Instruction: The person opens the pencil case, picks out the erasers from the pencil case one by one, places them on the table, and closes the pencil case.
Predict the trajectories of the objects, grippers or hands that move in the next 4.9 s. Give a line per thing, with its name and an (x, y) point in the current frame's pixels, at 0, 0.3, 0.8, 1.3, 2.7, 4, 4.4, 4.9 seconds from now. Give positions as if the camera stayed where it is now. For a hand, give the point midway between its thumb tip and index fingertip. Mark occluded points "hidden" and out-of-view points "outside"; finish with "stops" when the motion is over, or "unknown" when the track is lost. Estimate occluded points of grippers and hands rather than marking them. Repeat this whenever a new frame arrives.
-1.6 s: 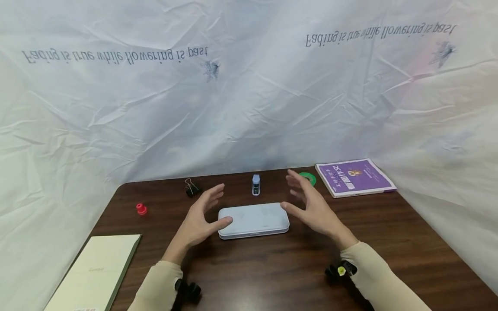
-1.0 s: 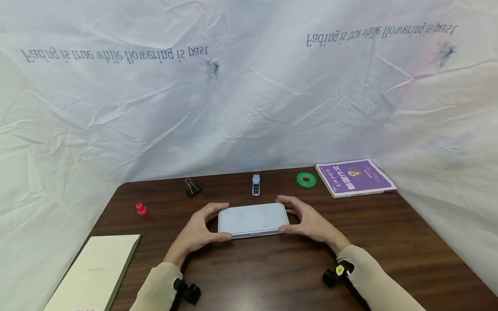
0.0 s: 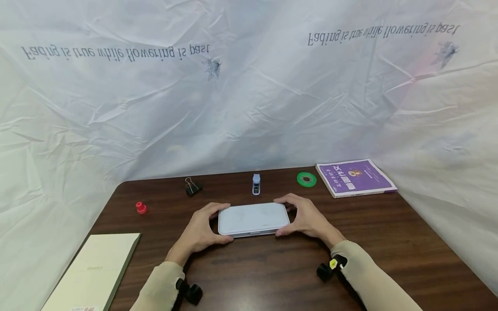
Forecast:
gray eraser: hidden (279, 225) (279, 225) (279, 225) (279, 225) (279, 221) (305, 205) (325, 205)
right hand: (276, 216) (277, 207) (284, 197) (283, 197) (286, 192) (282, 220) (309, 207) (330, 207)

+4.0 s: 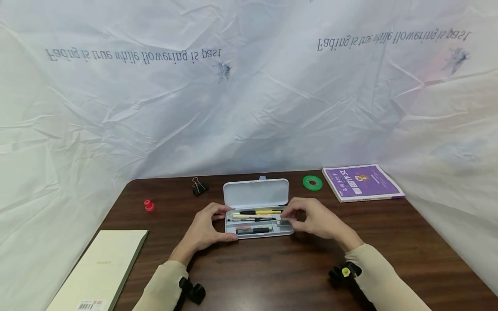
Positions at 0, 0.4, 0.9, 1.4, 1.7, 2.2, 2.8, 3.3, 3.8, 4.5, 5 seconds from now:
gray eraser: (285, 223) (311, 208) (331, 208) (336, 209) (339, 214) stops
white eraser: (284, 222) (284, 222) (284, 222) (284, 222) (284, 222) (284, 222) (284, 222) (284, 222) (282, 222) (284, 219) (307, 199)
right hand: (287, 222) (315, 210) (336, 210) (339, 212) (340, 218) (335, 208) (304, 201) (284, 216) (283, 227) (285, 223) (309, 203)

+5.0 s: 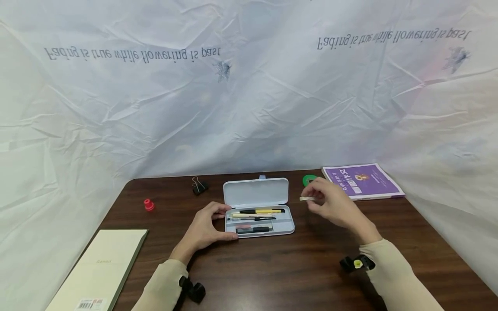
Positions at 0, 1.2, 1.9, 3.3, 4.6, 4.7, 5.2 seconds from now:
white eraser: (307, 199) (345, 225) stops
black eraser: (261, 229) (261, 229) (261, 229) (261, 229) (275, 210) (280, 204) (304, 197)
right hand: (309, 202) (345, 229) (343, 226) (262, 224) (280, 211) (287, 206) (311, 199)

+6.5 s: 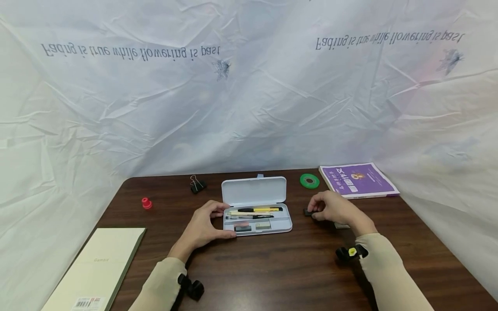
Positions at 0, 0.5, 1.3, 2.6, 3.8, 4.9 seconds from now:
pale green eraser: (263, 225) (263, 225) (263, 225) (262, 221) (315, 220) (315, 226)
right hand: (314, 217) (309, 201) (275, 206) (261, 224) (318, 224) (316, 230)

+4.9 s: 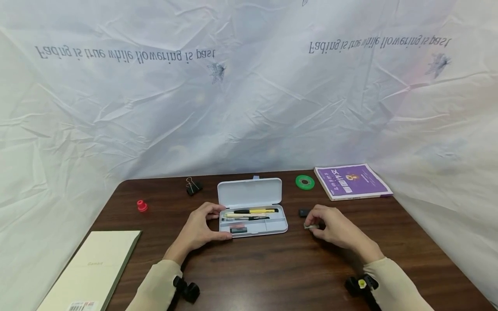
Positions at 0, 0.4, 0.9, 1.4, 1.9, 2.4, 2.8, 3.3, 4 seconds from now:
pink eraser: (238, 225) (238, 225) (238, 225) (238, 225) (238, 225) (238, 226) (238, 226) (240, 217) (292, 203)
right hand: (312, 231) (309, 221) (284, 205) (254, 205) (236, 223) (230, 233) (232, 231) (240, 220) (294, 206)

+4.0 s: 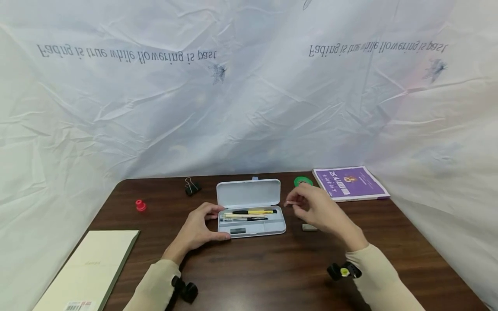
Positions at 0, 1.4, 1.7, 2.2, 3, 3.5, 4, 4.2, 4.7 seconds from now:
pink eraser: (290, 204) (340, 241) stops
dark gray-green eraser: (237, 231) (237, 231) (237, 231) (237, 231) (237, 231) (237, 231) (235, 230) (236, 230) (254, 208)
right hand: (293, 207) (344, 246) (343, 249) (332, 226) (254, 207) (237, 223) (236, 233) (237, 231) (255, 209)

